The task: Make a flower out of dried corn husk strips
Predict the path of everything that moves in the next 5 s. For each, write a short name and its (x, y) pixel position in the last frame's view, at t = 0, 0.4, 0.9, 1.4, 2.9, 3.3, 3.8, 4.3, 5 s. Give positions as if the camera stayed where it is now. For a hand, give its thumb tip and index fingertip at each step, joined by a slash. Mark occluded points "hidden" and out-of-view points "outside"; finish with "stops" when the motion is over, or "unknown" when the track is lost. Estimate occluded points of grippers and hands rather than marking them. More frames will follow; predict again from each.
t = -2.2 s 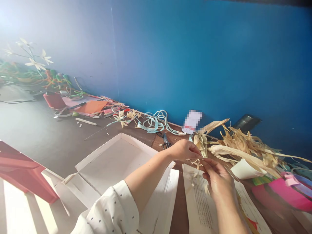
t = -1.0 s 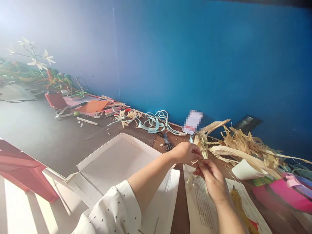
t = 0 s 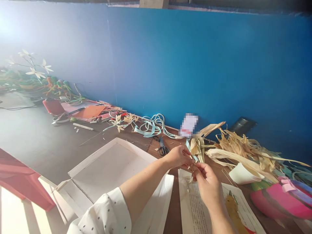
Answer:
thin dried corn husk strip: (193, 167) (193, 165) (190, 156) (187, 152) (186, 152) (189, 153) stops
left hand: (196, 163)/(192, 157) (196, 161)/(196, 161) (187, 153)/(190, 152) (183, 151)/(185, 149) (185, 150)/(185, 148) (191, 157)/(187, 156) (191, 155)/(187, 148) (188, 154)/(191, 153) (188, 153)/(191, 154)
right hand: (193, 164)/(195, 166) (193, 161)/(194, 163) (188, 153)/(190, 154) (185, 150)/(188, 144) (186, 150)/(187, 151) (190, 151)/(191, 151) stops

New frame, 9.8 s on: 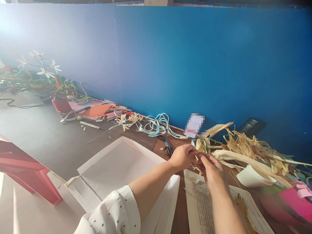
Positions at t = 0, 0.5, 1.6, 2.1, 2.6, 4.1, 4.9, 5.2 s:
right hand: (198, 153)/(199, 153) (198, 153)/(199, 152) (207, 154)/(210, 153) (210, 155)/(212, 152) (208, 155)/(207, 152) (209, 151)/(211, 149) (202, 152)/(203, 145) (203, 152)/(202, 152)

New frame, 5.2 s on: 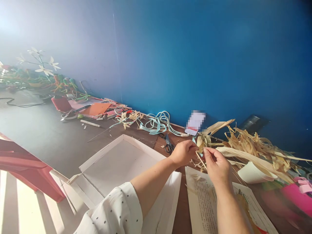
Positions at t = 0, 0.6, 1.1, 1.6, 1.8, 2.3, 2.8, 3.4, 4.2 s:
right hand: (204, 150)/(203, 149) (206, 149)/(204, 149) (205, 150)/(204, 149) (204, 150)/(203, 147) (204, 149)/(203, 146) (206, 148)/(204, 148) (206, 149)/(206, 147) (208, 150)/(207, 144) (207, 150)/(206, 148)

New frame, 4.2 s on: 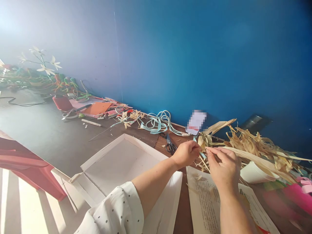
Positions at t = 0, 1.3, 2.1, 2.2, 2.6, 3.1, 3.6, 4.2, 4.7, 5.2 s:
thin dried corn husk strip: (203, 159) (203, 158) (201, 155) (199, 154) (199, 153) (200, 154) (199, 153) (202, 153) (203, 157) (202, 151)
right hand: (208, 149)/(207, 147) (206, 151)/(205, 149) (204, 149)/(203, 146) (203, 148)/(201, 146) (200, 147)/(199, 145) (203, 147)/(201, 145) (202, 144)/(199, 142) (202, 145)/(201, 144) (205, 147)/(204, 146) (205, 148)/(204, 146)

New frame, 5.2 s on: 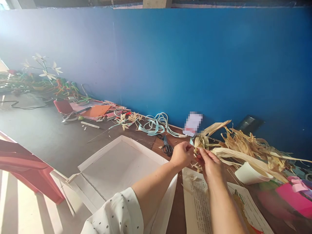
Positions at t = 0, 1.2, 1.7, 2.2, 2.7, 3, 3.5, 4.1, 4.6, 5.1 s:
thin dried corn husk strip: (196, 152) (199, 160) (199, 160) (199, 156) (201, 157) (200, 156) (198, 155) (200, 156) stops
left hand: (192, 148)/(194, 150) (193, 151)/(196, 153) (197, 154)/(198, 154) (195, 155)/(201, 155) (198, 158)/(201, 161) (199, 157)/(200, 158) (198, 154)/(197, 159) (197, 155)/(198, 157) stops

